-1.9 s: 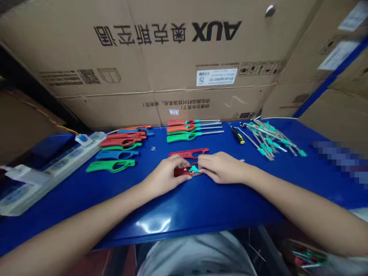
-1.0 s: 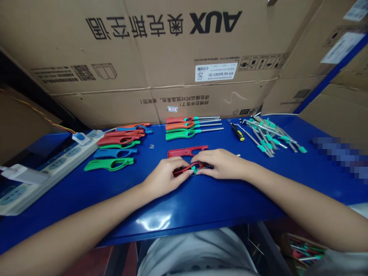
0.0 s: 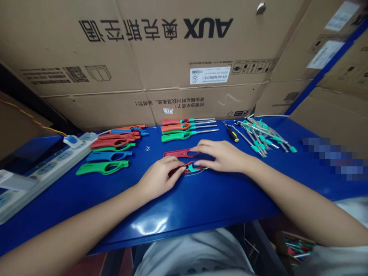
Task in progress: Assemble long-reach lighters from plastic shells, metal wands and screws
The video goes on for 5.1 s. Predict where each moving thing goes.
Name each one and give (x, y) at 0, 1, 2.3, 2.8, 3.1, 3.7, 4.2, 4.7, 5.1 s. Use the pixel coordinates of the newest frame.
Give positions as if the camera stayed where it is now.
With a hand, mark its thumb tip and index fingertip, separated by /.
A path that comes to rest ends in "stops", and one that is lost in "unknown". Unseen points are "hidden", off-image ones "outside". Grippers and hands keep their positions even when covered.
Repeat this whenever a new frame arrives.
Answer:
small clear gas tank with valve: hidden (246, 123) (242, 123) (211, 142) (183, 159) (180, 159) (173, 156) (173, 160) (175, 161)
left hand: (185, 168)/(188, 169) (183, 176)/(194, 169) (182, 174)/(194, 167) (187, 169)/(192, 160) (182, 166)/(188, 163) (180, 165)/(186, 160) (175, 157)/(180, 157) (177, 160)/(180, 160) (178, 161)/(180, 162)
right hand: (196, 164)/(190, 152) (248, 126)/(248, 123) (238, 124)/(236, 118) (191, 164)/(185, 170) (189, 164)/(188, 156) (190, 160)/(188, 156) (190, 173)/(191, 174) (187, 164)/(190, 164) (194, 154)/(193, 153)

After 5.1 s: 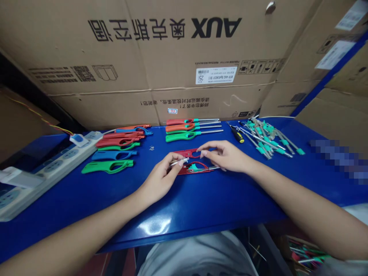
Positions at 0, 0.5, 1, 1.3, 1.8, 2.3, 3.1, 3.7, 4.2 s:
small clear gas tank with valve: (180, 161) (181, 162) (181, 163) (182, 164) (182, 163) (182, 164) (181, 165) (183, 167) (184, 168)
left hand: (184, 161)/(185, 162) (185, 162)/(186, 162) (185, 162)/(185, 163) (185, 163)/(187, 164) (185, 162)/(187, 163) (186, 165)/(188, 163) (190, 167)/(190, 163) stops
right hand: (200, 154)/(198, 154) (212, 170)/(215, 170) (211, 168)/(217, 168) (205, 170)/(218, 166) (199, 171)/(197, 166) (195, 169)/(196, 169) stops

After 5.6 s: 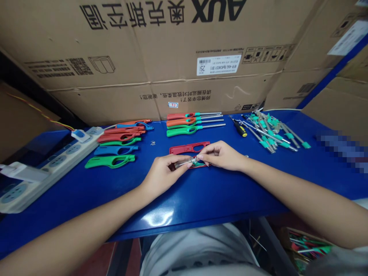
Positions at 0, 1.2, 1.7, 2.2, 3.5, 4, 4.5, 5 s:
left hand: (191, 164)/(192, 158) (193, 163)/(193, 161) (193, 164)/(193, 161) (193, 164)/(192, 162) (185, 170)/(185, 167) stops
right hand: (196, 158)/(198, 162) (193, 159)/(199, 160) (194, 157)/(200, 163) (193, 156)/(201, 163) (199, 147)/(198, 154) (197, 157)/(193, 156) (200, 169)/(189, 166) (200, 170)/(189, 168)

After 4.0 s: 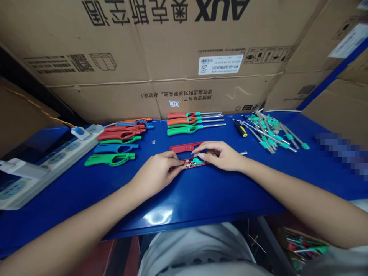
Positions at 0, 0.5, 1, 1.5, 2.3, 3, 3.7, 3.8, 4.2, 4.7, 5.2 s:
red plastic shell cover: (187, 147) (187, 147) (187, 147) (187, 147) (187, 147) (187, 147) (191, 148) (191, 147) (194, 153) stops
left hand: (184, 167)/(188, 165) (184, 168)/(188, 168) (185, 168)/(188, 167) (185, 167)/(187, 167) (190, 175)/(200, 166) (186, 171)/(199, 166) (187, 168)/(196, 166) (187, 167)/(195, 164) (184, 160)/(191, 150) (188, 160)/(189, 152) (187, 163)/(190, 152)
right hand: (198, 156)/(193, 155) (200, 168)/(190, 165) (200, 169)/(189, 167) (204, 162)/(196, 161) (206, 162)/(200, 162) (208, 160)/(203, 161) (208, 150)/(206, 151) (208, 147)/(206, 148) (205, 148)/(202, 145) (205, 154)/(196, 151) (202, 160)/(195, 150)

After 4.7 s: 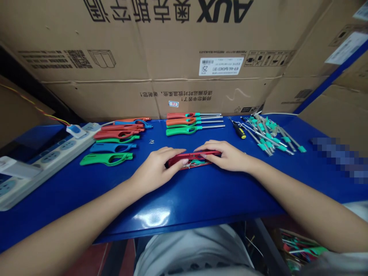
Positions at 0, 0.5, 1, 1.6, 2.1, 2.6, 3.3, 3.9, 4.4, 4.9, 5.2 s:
red lighter body with metal wand: (194, 163) (194, 163) (193, 165) (192, 165) (192, 164) (192, 159) (194, 151) (191, 156) (191, 155) (191, 162) (190, 157)
red plastic shell cover: (193, 156) (192, 157) (191, 162) (191, 162) (192, 161) (191, 157) (193, 149) (189, 154) (190, 153) (190, 159) (189, 155)
left hand: (187, 161)/(188, 153) (186, 164)/(189, 153) (186, 169)/(186, 160) (184, 169)/(185, 160) (187, 168)/(186, 161) (185, 165)/(185, 160) (182, 160)/(182, 152) (183, 151)/(178, 160) (185, 152)/(185, 159) (187, 166)/(191, 160) (185, 159)/(188, 158)
right hand: (204, 155)/(195, 152) (201, 161)/(195, 151) (200, 167)/(195, 157) (198, 168)/(194, 158) (201, 165)/(198, 161) (204, 159)/(200, 154) (208, 151)/(207, 146) (206, 156)/(204, 152) (205, 157)/(201, 156) (204, 161)/(201, 160) (205, 156)/(201, 153)

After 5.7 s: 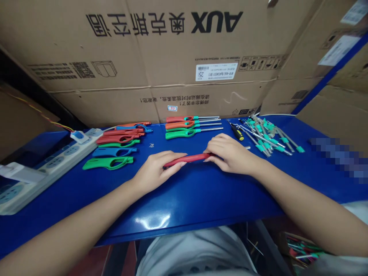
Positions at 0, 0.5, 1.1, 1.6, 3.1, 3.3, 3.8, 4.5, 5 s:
red lighter body with metal wand: (190, 160) (191, 163) (188, 159) (182, 155) (193, 161) (193, 161) (194, 160) (198, 164) (195, 167)
red plastic shell cover: (189, 158) (190, 161) (187, 157) (181, 153) (191, 160) (192, 160) (193, 159) (197, 164) (194, 165)
black and yellow screwdriver: (237, 132) (237, 132) (237, 132) (237, 132) (237, 132) (237, 132) (239, 129) (196, 128) (145, 129)
left hand: (184, 166)/(188, 157) (185, 169)/(188, 164) (183, 165)/(183, 157) (180, 160)/(180, 156) (183, 168)/(184, 159) (181, 166)/(183, 158) (182, 164)/(186, 157) (186, 170)/(191, 161) (185, 173)/(193, 165)
right hand: (206, 158)/(206, 158) (201, 164)/(202, 159) (203, 158)/(201, 140) (215, 145)/(216, 143) (213, 157)/(214, 155) (212, 151)/(214, 143) (236, 134)/(241, 128) (195, 130)/(195, 127) (146, 128)/(154, 126)

